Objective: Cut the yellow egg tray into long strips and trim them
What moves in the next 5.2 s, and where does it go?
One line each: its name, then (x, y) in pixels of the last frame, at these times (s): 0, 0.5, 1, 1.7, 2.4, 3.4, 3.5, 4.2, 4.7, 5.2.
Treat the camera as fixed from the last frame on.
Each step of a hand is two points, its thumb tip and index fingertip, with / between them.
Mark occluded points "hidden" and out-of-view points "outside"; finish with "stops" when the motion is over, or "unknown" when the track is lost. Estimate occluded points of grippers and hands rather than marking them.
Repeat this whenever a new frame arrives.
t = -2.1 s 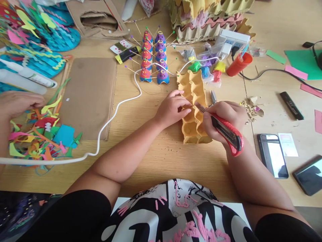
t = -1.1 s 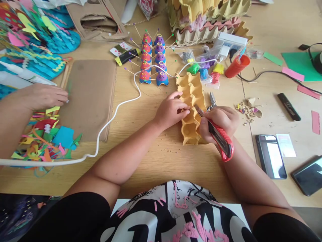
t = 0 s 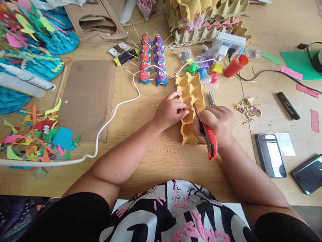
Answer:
red utility knife: (207, 134) (205, 137) (205, 138) (236, 105) (230, 104) (227, 107) (225, 111) (215, 133) (212, 137) (206, 138)
right hand: (198, 118)/(202, 124) (195, 120)/(201, 127) (193, 122)/(199, 126) (237, 90)/(228, 100) (226, 89)/(219, 97) (214, 96)/(217, 98) (211, 100)/(214, 100) (200, 122)/(206, 117) (197, 124)/(201, 124) (198, 123)/(198, 125)

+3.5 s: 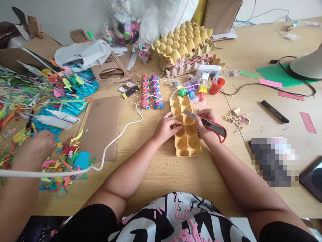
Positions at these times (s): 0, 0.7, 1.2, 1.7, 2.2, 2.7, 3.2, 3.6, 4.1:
red utility knife: (208, 124) (203, 143) (200, 147) (197, 148) (195, 146) (194, 145) (194, 146) (193, 149) (195, 147)
right hand: (195, 116)/(199, 116) (190, 135)/(193, 131) (187, 137)/(190, 137) (189, 136)/(188, 138) (188, 134)/(189, 139) (186, 134)/(188, 137) (186, 134)/(188, 138) (185, 136)/(187, 139) (187, 134)/(187, 137)

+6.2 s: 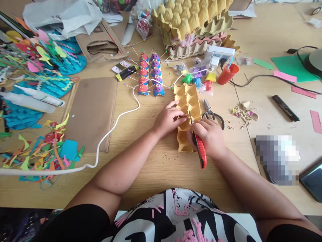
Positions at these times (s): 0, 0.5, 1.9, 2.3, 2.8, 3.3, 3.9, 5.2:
red utility knife: (199, 144) (202, 141) (202, 142) (201, 138) (205, 147) (203, 143) (199, 146) (200, 139)
right hand: (191, 129)/(192, 133) (193, 128)/(192, 129) (193, 127)/(192, 128) (192, 126)/(191, 126) (195, 131)/(194, 134) (194, 128)/(192, 130) (192, 129)/(191, 133) (192, 125)/(191, 127)

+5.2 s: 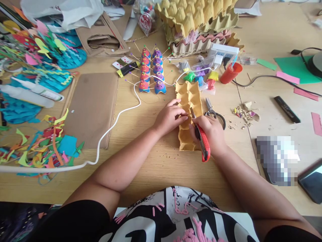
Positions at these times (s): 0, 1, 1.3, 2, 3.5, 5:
red utility knife: (202, 138) (204, 152) (205, 154) (206, 155) (203, 144) (210, 151)
right hand: (193, 124)/(193, 125) (195, 131)/(197, 138) (195, 133)/(197, 139) (197, 134)/(198, 140) (194, 127)/(193, 131) (197, 131)/(199, 134)

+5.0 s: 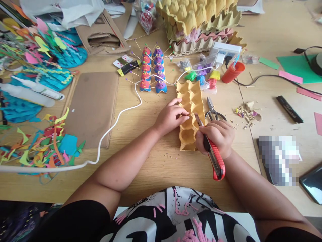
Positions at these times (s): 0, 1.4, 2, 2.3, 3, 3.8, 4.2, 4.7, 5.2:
red utility knife: (212, 151) (209, 145) (204, 141) (206, 145) (204, 142) (208, 147) (206, 151) (207, 153) (207, 154)
right hand: (199, 131)/(200, 134) (198, 129)/(197, 130) (196, 126)/(195, 129) (197, 127)/(196, 132) (195, 126)/(194, 129) (198, 130)/(198, 133) (198, 132)/(199, 137) stops

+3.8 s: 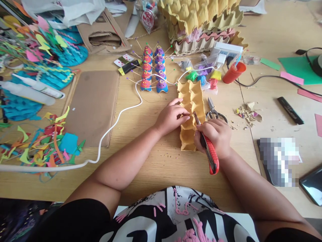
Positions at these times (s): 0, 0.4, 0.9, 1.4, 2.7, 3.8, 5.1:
red utility knife: (208, 147) (206, 151) (208, 153) (207, 155) (214, 148) (206, 144) (204, 146)

